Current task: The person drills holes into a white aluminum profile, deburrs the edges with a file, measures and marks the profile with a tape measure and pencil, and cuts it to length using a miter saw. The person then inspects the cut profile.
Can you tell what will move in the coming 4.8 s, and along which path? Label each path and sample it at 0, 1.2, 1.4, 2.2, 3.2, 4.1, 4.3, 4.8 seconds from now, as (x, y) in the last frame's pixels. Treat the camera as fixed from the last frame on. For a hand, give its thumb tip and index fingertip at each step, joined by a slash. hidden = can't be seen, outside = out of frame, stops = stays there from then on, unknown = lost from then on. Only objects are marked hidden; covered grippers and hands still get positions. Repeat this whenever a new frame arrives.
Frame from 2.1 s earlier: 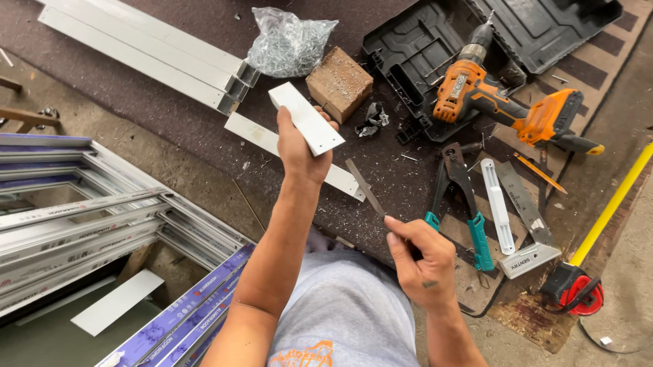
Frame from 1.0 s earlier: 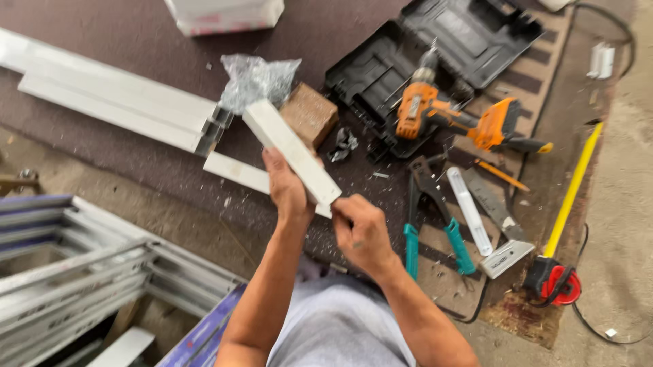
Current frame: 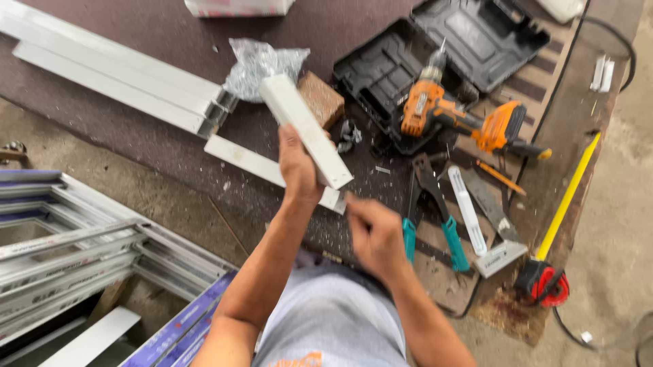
short white aluminum profile: (306, 131) (280, 150) (290, 149) (273, 146) stops
medium white aluminum profile: (271, 172) (271, 172) (271, 172) (175, 172) (259, 104) (299, 97) (302, 97) (309, 107)
flat metal file: (345, 198) (396, 205) (402, 209) (363, 200) (319, 195) (331, 180) (334, 184) (334, 173)
left hand: (288, 128)/(309, 125) (276, 150)/(260, 143) (288, 148)/(264, 146) (271, 189)/(231, 177) (255, 104)/(280, 102) (278, 98)/(299, 101) (280, 96)/(303, 101) (296, 91)/(316, 100)
right hand: (347, 219)/(343, 210) (414, 237)/(410, 222) (416, 239)/(415, 225) (376, 229)/(374, 215) (338, 227)/(332, 208) (346, 194)/(340, 181) (348, 208)/(340, 192) (349, 189)/(346, 174)

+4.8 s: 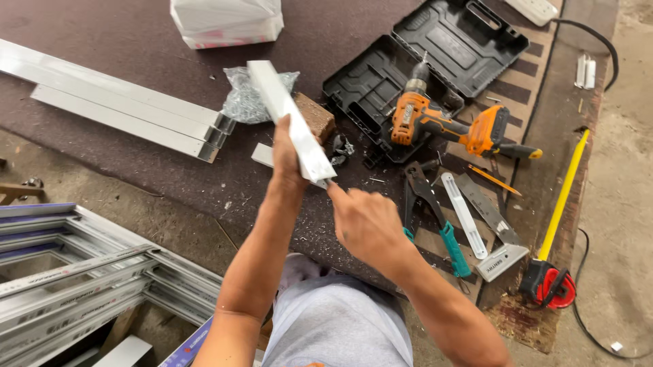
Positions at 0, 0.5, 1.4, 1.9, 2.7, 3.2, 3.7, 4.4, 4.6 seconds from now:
medium white aluminum profile: (291, 122) (277, 119) (280, 107) (284, 112) (285, 114) (255, 111) (256, 108) (269, 111) (267, 132)
flat metal file: (325, 185) (318, 195) (328, 178) (332, 190) (331, 196) (353, 213) (340, 171) (366, 180) (380, 201)
left hand: (288, 112)/(308, 118) (271, 115)/(296, 116) (278, 117)/(302, 115) (282, 117)/(305, 117) (282, 115)/(309, 119) (255, 118)/(277, 112) (269, 122)/(286, 112) (267, 127)/(295, 125) (273, 127)/(279, 128)
right hand: (340, 198)/(336, 184) (338, 216)/(330, 200) (336, 204)/(330, 192) (349, 206)/(341, 193) (350, 223)/(341, 206) (383, 250)/(376, 231) (353, 201)/(349, 186) (378, 215)/(376, 198) (391, 235)/(387, 218)

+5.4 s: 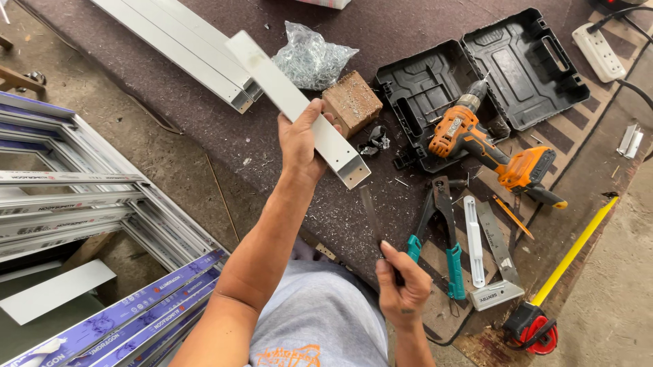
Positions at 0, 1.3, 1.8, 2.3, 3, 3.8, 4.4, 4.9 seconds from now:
short white aluminum profile: (313, 127) (313, 127) (312, 117) (349, 195) (358, 203) (359, 197) (360, 206) (361, 215)
medium white aluminum profile: (297, 108) (238, 148) (271, 141) (287, 172) (261, 159) stops
flat metal file: (374, 224) (392, 192) stops
left hand: (318, 101)/(305, 103) (253, 150)/(251, 145) (244, 145)/(260, 112) (267, 168)/(294, 152) (315, 209)/(339, 179) (319, 202)/(342, 175) (318, 202)/(339, 183) (319, 202)/(331, 189)
right hand: (380, 261)/(384, 245) (401, 202)/(415, 184) (335, 178)/(349, 156) (384, 254)/(388, 241) (384, 242)/(394, 235) (380, 228)/(396, 226) (378, 232)/(399, 232) (379, 237)/(403, 243)

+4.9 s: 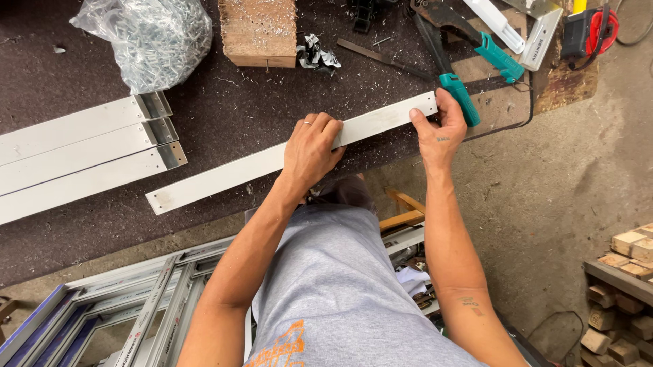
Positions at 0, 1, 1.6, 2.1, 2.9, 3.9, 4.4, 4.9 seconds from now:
red and black tape measure: (589, 33) (589, 33) (610, 116) (264, 249) (82, 252) (93, 244) stops
left hand: (340, 146)/(338, 126) (340, 148)/(339, 112) (383, 193)/(381, 168) (268, 285)/(280, 216) (97, 274)/(99, 222) (100, 269)/(105, 213) (105, 266)/(108, 210) (104, 265)/(104, 211)
right hand: (413, 110)/(436, 92) (572, 45)/(638, 8) (575, 123)/(639, 109) (320, 268)/(332, 229) (350, 130)/(365, 134) (360, 121)/(374, 134) (359, 122)/(374, 137) (262, 183)/(295, 169)

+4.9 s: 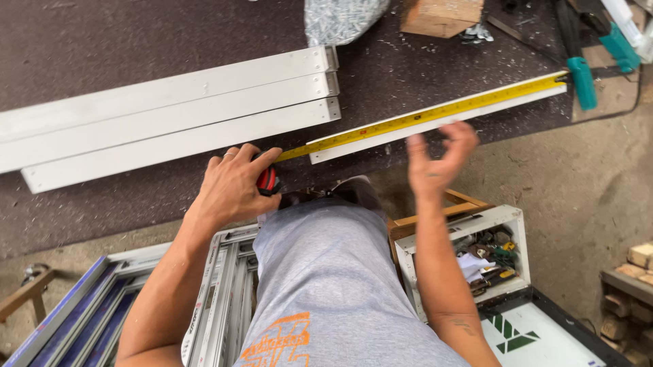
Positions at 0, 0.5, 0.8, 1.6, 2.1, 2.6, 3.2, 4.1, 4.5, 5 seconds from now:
red and black tape measure: (267, 180) (266, 180) (265, 182) (266, 182) (263, 181) (264, 179) (268, 181) (266, 180) (253, 187) (191, 236)
left hand: (277, 200)/(277, 150) (276, 203)/(275, 149) (274, 203)/(275, 151) (276, 204)/(274, 153) (274, 203)/(274, 152) (272, 200)/(274, 148) (273, 202)/(276, 153) (272, 201)/(275, 152) (262, 214)/(264, 156) (218, 250)/(194, 197)
right hand: (416, 137)/(445, 127) (385, 139)/(445, 123) (432, 119)/(497, 113) (436, 116)/(496, 111) (437, 117)/(496, 110) (435, 118)/(480, 105) (441, 117)/(483, 104) (440, 117)/(482, 104) (470, 124)/(492, 116) (224, 147)/(217, 132)

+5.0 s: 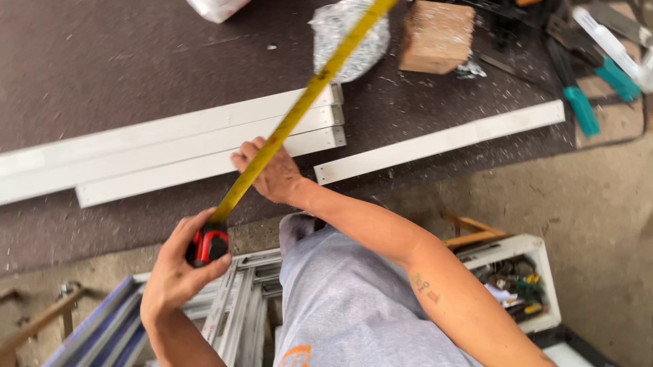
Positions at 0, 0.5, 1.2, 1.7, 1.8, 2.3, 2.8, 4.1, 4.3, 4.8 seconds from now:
red and black tape measure: (208, 246) (189, 247) (240, 223) (269, 202) (267, 204) (266, 204) (273, 198) (283, 224) (286, 222) (290, 224)
long white aluminum profile with printed label: (209, 166) (197, 170) (495, 183) (438, 173) (440, 172) (438, 170) (441, 167) (439, 170) (440, 171) (459, 166)
left hand: (230, 260)/(214, 211) (195, 260)/(182, 210) (247, 240)/(248, 192) (277, 224)/(282, 179) (276, 224)/(279, 180) (277, 224)/(278, 181) (284, 216)/(286, 174) (297, 242)/(295, 200) stops
right hand: (243, 170)/(238, 157) (233, 170)/(219, 157) (473, 188)/(481, 183) (426, 180)/(435, 184) (425, 180)/(439, 183) (423, 178)/(448, 178) (424, 179)/(448, 177) stops

